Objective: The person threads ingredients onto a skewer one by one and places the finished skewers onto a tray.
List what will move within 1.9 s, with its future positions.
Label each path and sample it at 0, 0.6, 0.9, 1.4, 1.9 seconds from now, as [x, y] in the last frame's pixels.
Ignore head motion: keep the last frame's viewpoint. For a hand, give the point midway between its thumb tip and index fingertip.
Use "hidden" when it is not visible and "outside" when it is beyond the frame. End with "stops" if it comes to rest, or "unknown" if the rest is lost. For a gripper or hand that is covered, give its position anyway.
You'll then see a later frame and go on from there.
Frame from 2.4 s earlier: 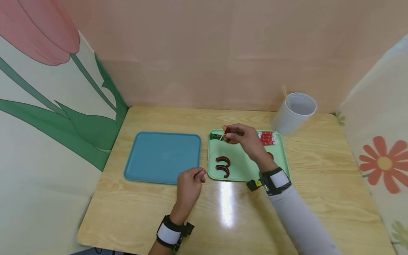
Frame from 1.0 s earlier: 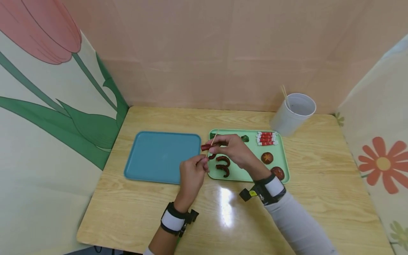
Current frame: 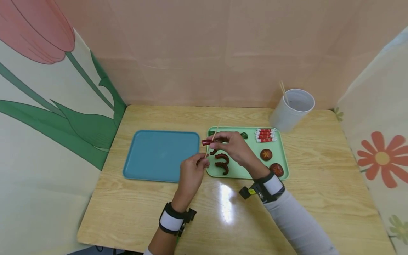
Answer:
dark red toy octopus tentacle: [222, 157] [222, 157] [221, 157] [223, 148] [234, 112]
right hand: [219, 143] [227, 144] [231, 155] [231, 150] [244, 112]

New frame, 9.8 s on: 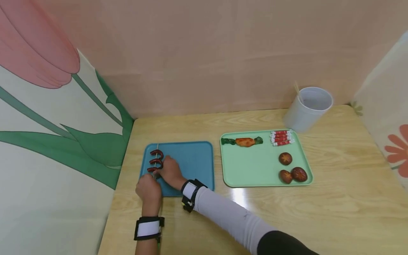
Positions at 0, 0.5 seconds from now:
left hand: [163, 181] [174, 164]
right hand: [169, 168] [189, 154]

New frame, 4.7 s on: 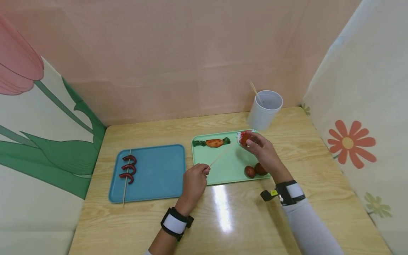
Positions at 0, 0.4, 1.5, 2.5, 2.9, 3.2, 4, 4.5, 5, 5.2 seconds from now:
wooden skewer: [219, 157] [223, 153] [223, 151] [226, 143] [227, 141] [215, 141] [208, 147] [214, 148] [218, 149] [218, 149]
brown toy mushroom cap: [246, 139] [244, 135] [244, 134] [224, 147] [217, 152] [207, 152] [200, 158] [204, 159] [208, 160] [208, 160]
brown toy mushroom cap: [250, 171] [250, 171] [250, 171] [250, 171] [250, 171] [250, 171] [247, 170] [242, 140] [241, 132] [240, 133]
left hand: [219, 168] [218, 168] [215, 167] [221, 160] [219, 158] [210, 158] [204, 164] [207, 164] [211, 165] [211, 165]

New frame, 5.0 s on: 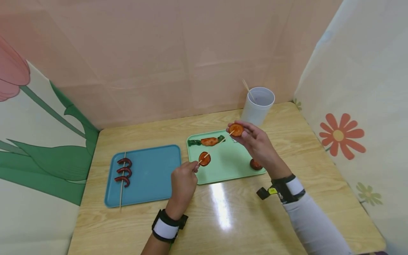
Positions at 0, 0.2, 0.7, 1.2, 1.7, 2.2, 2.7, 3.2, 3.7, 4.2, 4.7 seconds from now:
wooden skewer: [214, 148] [214, 147] [216, 146] [216, 143] [206, 142] [204, 144] [210, 148] [215, 150] [214, 148] [214, 149] [218, 145]
brown toy mushroom cap: [205, 159] [204, 159] [207, 157] [206, 154] [195, 154] [193, 155] [200, 158] [204, 159] [203, 158] [202, 159] [206, 155]
brown toy mushroom cap: [236, 130] [235, 130] [224, 140] [217, 144] [205, 144] [203, 146] [210, 149] [216, 150] [214, 150] [214, 150] [217, 147]
larger brown toy mushroom cap: [256, 164] [256, 164] [255, 164] [255, 163] [255, 163] [254, 164] [242, 139] [243, 129] [238, 131] [237, 131] [229, 137]
left hand: [208, 164] [208, 163] [209, 162] [207, 159] [197, 161] [197, 160] [203, 163] stops
right hand: [249, 126] [247, 127] [237, 136] [230, 142] [262, 164] [264, 164] [253, 138] [255, 127] [250, 128] [248, 129] [242, 133]

